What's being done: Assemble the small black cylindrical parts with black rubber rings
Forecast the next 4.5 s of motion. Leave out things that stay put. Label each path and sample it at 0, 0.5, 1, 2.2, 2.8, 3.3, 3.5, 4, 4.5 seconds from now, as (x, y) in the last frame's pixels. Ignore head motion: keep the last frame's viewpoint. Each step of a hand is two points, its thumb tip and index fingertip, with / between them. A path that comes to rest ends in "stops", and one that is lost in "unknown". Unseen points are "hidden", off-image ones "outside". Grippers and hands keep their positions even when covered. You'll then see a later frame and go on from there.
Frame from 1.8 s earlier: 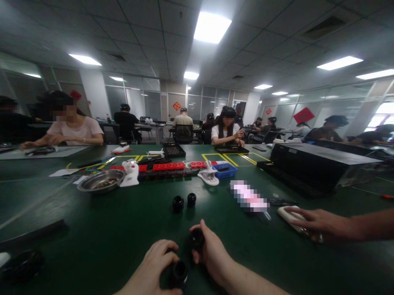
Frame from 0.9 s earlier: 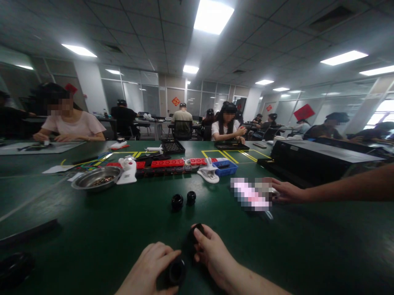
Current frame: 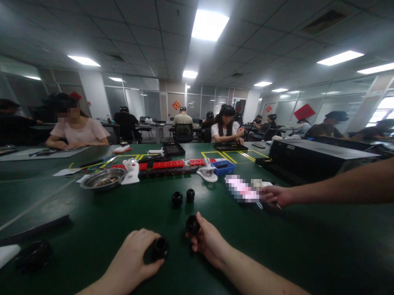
black threaded cylindrical part: (160, 247) (105, 241) (136, 247) (163, 280) (159, 278) (168, 273) (161, 277) (164, 276) (168, 273)
black ring cap: (193, 225) (192, 226) (189, 230) (191, 225) (175, 274) (176, 270) (176, 269) (171, 270) (173, 266)
left hand: (159, 258)/(162, 244) (105, 251)/(117, 216) (135, 263)/(145, 232) outside/(172, 265) outside/(172, 276) outside/(175, 272) outside/(174, 276) outside/(176, 269) outside/(177, 266)
right hand: (196, 210)/(190, 222) (190, 219)/(192, 216) (188, 221)/(191, 217) (193, 214)/(189, 223) (177, 290)/(156, 279) (168, 287)/(166, 256) (164, 293)/(173, 263) outside/(159, 257) (166, 294)/(163, 249)

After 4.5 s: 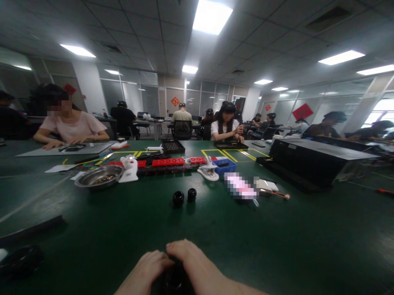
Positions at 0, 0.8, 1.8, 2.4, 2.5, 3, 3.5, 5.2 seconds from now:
black threaded cylindrical part: (171, 283) (169, 286) (169, 287) (114, 248) (98, 255) (84, 256) (68, 257) (68, 257)
black ring cap: (177, 275) (177, 279) (191, 248) (189, 252) (190, 252) (187, 251) (177, 264) hidden
left hand: outside/(180, 271) outside/(178, 273) outside/(174, 277) (117, 257)/(117, 236) (99, 268)/(104, 239) (76, 264)/(96, 236) (170, 292)/(171, 262) unknown
right hand: outside/(165, 255) outside/(166, 262) (190, 254)/(189, 226) (187, 259)/(188, 226) (188, 257)/(187, 227) (188, 258)/(186, 232) (192, 272)/(180, 232) (186, 252)/(179, 243)

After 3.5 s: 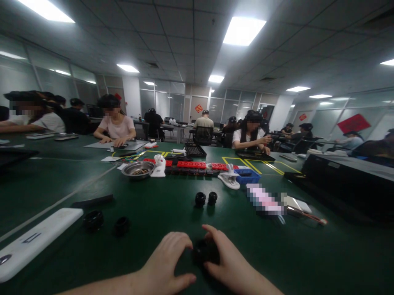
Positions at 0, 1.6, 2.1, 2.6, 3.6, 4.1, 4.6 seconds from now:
black ring cap: (204, 251) hidden hidden (129, 216) stops
black threaded cylindrical part: (200, 201) (200, 201) (200, 201) (200, 201) (203, 194) (199, 201) (202, 269)
black ring cap: (200, 197) (200, 197) (200, 197) (200, 197) (203, 191) (201, 198) (204, 263)
right hand: (212, 266)/(203, 228) (209, 245)/(204, 236) (210, 246)/(204, 238) (211, 246)/(206, 241) (211, 248)/(205, 244) (212, 248)/(206, 246) (209, 246)/(204, 248)

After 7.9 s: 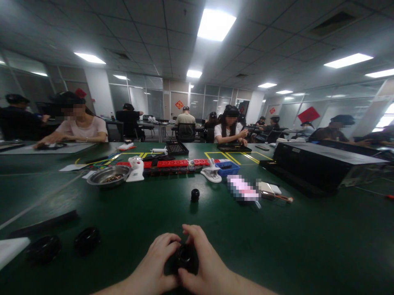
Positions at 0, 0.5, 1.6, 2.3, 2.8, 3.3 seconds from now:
black threaded cylindrical part: (185, 261) (184, 260) (184, 261) (154, 280) (24, 289) (20, 281)
black ring cap: (188, 256) (187, 256) (197, 240) (202, 235) (202, 238) (198, 240)
left hand: (179, 277)/(186, 252) (178, 276)/(185, 252) (179, 282)/(184, 257) outside/(162, 265) (36, 293)/(5, 291) outside
right hand: (187, 276)/(181, 227) (185, 277)/(179, 228) (197, 252)/(192, 235) (197, 246)/(199, 226) (197, 247)/(197, 225) (191, 246)/(195, 230)

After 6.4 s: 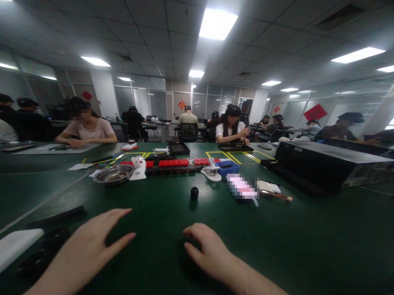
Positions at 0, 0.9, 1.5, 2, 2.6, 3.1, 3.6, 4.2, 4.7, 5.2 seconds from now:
small black capped cylindrical part: (194, 193) (189, 223) (187, 242) stops
right hand: (188, 244)/(183, 234) (201, 225)/(197, 214) (193, 250)/(182, 227) (189, 249)/(187, 225) (192, 249)/(188, 218) (190, 249)/(188, 218) (186, 251)/(186, 220) (191, 248)/(184, 223) stops

